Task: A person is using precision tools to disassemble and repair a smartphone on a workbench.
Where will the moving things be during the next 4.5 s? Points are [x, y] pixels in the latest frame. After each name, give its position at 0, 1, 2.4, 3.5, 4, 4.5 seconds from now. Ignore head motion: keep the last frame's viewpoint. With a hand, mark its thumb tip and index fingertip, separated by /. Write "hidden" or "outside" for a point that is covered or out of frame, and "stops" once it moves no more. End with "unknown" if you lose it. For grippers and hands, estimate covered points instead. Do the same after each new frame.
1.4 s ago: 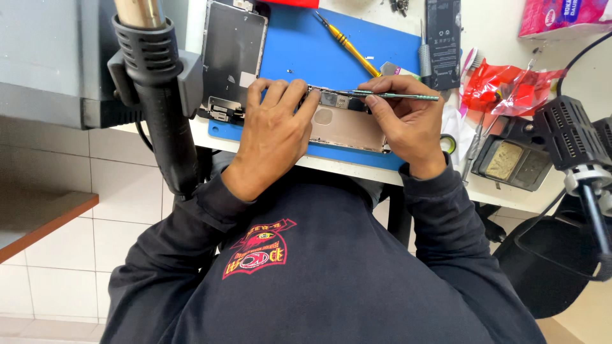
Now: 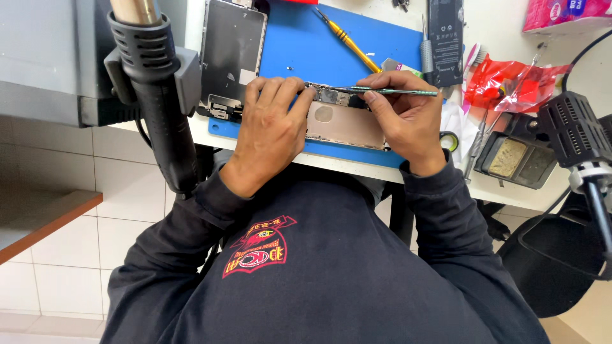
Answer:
green-handled metal tweezers: [376, 91] [378, 91] [373, 93] [372, 94] [372, 94] [366, 105]
right hand: [367, 89]/[374, 85] [367, 89]/[375, 86] [362, 91]/[369, 88] [362, 91]/[371, 89] [361, 94]/[370, 91] [354, 102]/[363, 105]

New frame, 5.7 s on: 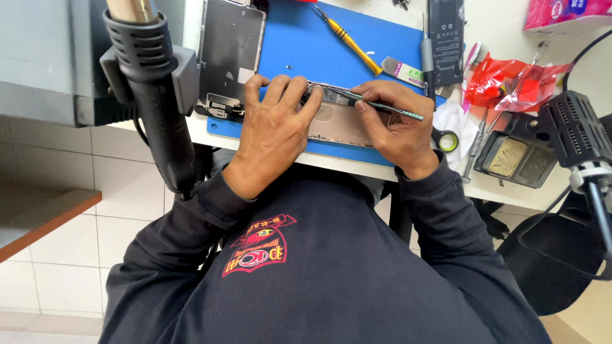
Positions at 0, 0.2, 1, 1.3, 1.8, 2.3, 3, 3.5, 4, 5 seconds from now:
green-handled metal tweezers: [367, 101] [367, 101] [373, 96] [378, 93] [378, 94] [373, 95] [371, 91] [371, 90] [372, 90] [371, 96]
right hand: [355, 97]/[366, 99] [357, 97]/[366, 98] [366, 95]/[374, 92] [369, 92]/[376, 89] [367, 93]/[377, 89] [362, 94]/[372, 91] [362, 90]/[369, 86] [362, 88]/[368, 84] [363, 89]/[369, 86] [360, 95]/[368, 92]

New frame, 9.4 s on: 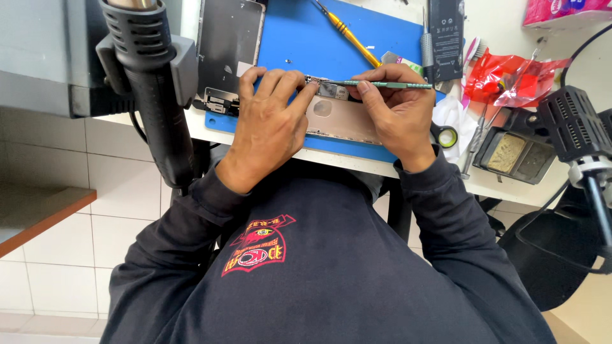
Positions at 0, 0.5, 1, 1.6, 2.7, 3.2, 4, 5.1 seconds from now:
green-handled metal tweezers: [372, 84] [372, 84] [370, 86] [370, 87] [386, 90] [374, 95] stops
left hand: [295, 108]/[315, 87] [296, 107]/[316, 88] [296, 108]/[316, 87] [295, 108]/[315, 87] [305, 99]/[320, 89] [305, 102]/[319, 87] stops
right hand: [360, 81]/[367, 78] [361, 82]/[368, 79] [361, 83]/[368, 82] [358, 85]/[365, 82] [375, 88]/[386, 84] [365, 91]/[375, 90] stops

